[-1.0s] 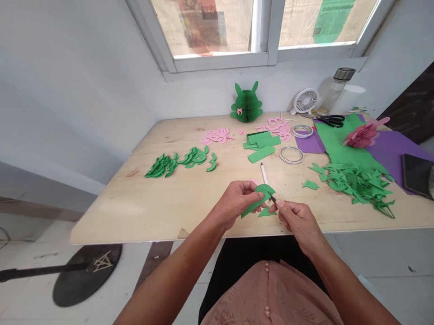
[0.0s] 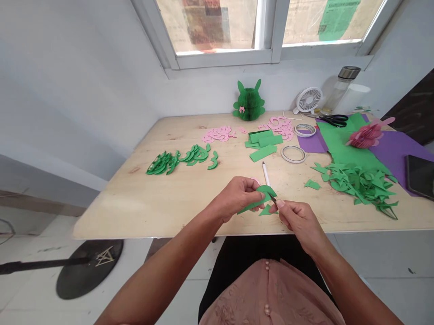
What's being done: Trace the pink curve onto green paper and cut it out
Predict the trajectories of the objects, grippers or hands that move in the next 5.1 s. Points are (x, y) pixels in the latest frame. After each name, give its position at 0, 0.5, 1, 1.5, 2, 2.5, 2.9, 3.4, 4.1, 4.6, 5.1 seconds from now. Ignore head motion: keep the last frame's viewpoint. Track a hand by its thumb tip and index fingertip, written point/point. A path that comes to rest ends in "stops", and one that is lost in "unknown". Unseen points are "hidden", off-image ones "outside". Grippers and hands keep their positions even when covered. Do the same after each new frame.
green paper piece: (262, 197) (264, 197) (263, 197) (264, 197) (265, 197) (264, 196) (265, 197) (267, 204) (266, 190) (269, 196) (268, 192)
small thread snips: (276, 204) (276, 205) (275, 205) (275, 205) (276, 206) (274, 204) (275, 205) (294, 202) (295, 198) (289, 199) (286, 195)
left hand: (269, 197)/(262, 200) (268, 200)/(263, 202) (265, 200)/(263, 202) (264, 200)/(261, 202) (264, 201)/(261, 203) (264, 203)/(260, 202) (262, 203)/(261, 204) (262, 209)/(262, 212) (271, 205)/(266, 204) (276, 208)/(271, 211) (270, 202)/(266, 205)
right hand: (276, 200)/(270, 216) (276, 201)/(271, 217) (275, 201)/(270, 215) (275, 200)/(268, 216) (276, 202)/(269, 216) (275, 203)/(268, 216) (275, 203)/(268, 218) (281, 205)/(277, 208) (279, 194)/(278, 201) (274, 196)/(274, 204) (272, 192)/(272, 200)

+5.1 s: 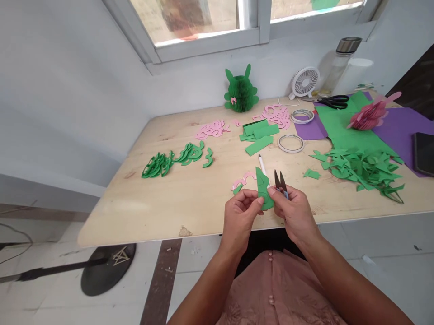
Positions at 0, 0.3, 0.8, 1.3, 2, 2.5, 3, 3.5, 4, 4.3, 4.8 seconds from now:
green paper piece: (263, 188) (254, 186) (247, 180) (250, 182) stops
small thread snips: (283, 189) (283, 197) (267, 215) (268, 215) (270, 214) (268, 212) (269, 212) (269, 211) stops
left hand: (266, 199)/(262, 201) (257, 191)/(251, 194) (253, 189)/(247, 191) (257, 191)/(251, 193) stops
right hand: (268, 187)/(269, 195) (282, 186)/(269, 197) (264, 203)/(256, 218) (264, 203)/(261, 219) (266, 199)/(259, 212) (263, 201)/(260, 211) (264, 201)/(260, 212) (263, 201)/(260, 211) (263, 200)/(260, 210) (263, 201)/(260, 211) (266, 199)/(261, 211)

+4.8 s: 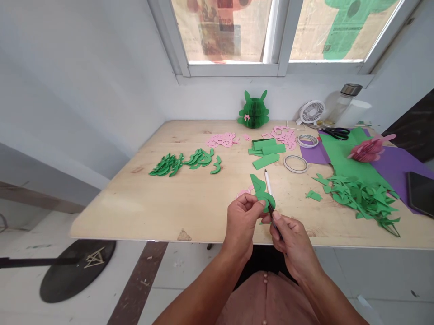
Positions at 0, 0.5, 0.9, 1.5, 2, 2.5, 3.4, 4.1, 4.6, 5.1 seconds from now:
green paper piece: (262, 193) (264, 193) (265, 194) (264, 194) (266, 194) (267, 193) (270, 193) (272, 193) stops
small thread snips: (273, 221) (274, 220) (274, 218) (273, 216) (274, 214) stops
left hand: (268, 201)/(258, 207) (269, 202)/(259, 206) (269, 202)/(259, 206) (270, 202)/(261, 208) (272, 202)/(266, 205) (272, 203)/(267, 207) (273, 205)/(264, 208) (277, 205)/(267, 209) stops

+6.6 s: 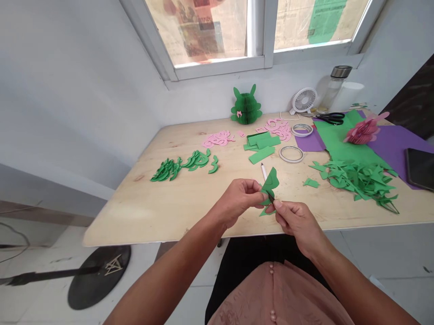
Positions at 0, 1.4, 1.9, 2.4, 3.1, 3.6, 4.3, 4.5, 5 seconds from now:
green paper piece: (269, 187) (264, 184) (260, 184) (268, 193) (266, 189) (266, 194) (255, 193) (254, 193) (249, 192)
small thread snips: (273, 202) (270, 198) (268, 198) (289, 189) (290, 186) (292, 189) (281, 198) (278, 200) (274, 200)
left hand: (272, 199)/(263, 200) (268, 196)/(259, 197) (266, 197)/(257, 197) (273, 208)/(263, 207) (268, 196)/(263, 192) (265, 202)/(259, 202) (257, 197)/(255, 197) (253, 193)/(251, 194) (257, 199)/(255, 201)
right hand: (274, 200)/(267, 216) (272, 196)/(264, 211) (270, 197)/(262, 211) (275, 188)/(276, 195) (274, 180)/(281, 192) (275, 187)/(282, 194) (266, 197)/(278, 210) (264, 199)/(275, 210) (260, 198)/(267, 209)

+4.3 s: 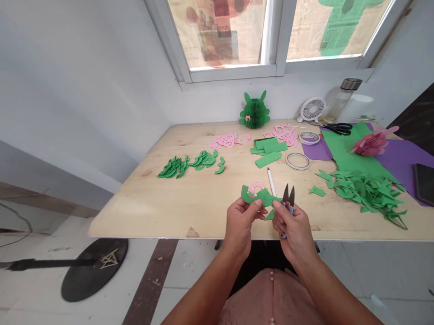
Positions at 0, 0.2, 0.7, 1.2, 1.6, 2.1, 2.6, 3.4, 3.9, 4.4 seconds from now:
green paper piece: (262, 197) (261, 197) (256, 196) (257, 193) (252, 187) (253, 186) (259, 185) (262, 185) (264, 182) (265, 180)
small thread snips: (288, 204) (285, 206) (281, 205) (280, 202) (275, 199) (270, 199) (271, 199) (272, 200) (272, 199) (276, 201)
left hand: (265, 201)/(262, 201) (261, 196)/(258, 197) (264, 203)/(261, 205) (265, 202)/(261, 204) (258, 195)/(255, 198) (259, 197)/(253, 197) (259, 196)/(255, 196) (265, 196)/(260, 197) (267, 192)/(262, 197) (268, 193)/(263, 196)
right hand: (273, 201)/(284, 216) (271, 203)/(281, 215) (267, 202)/(273, 214) (267, 200)/(268, 205) (276, 197)/(266, 205) (270, 197)/(264, 212) (272, 196)/(268, 212) stops

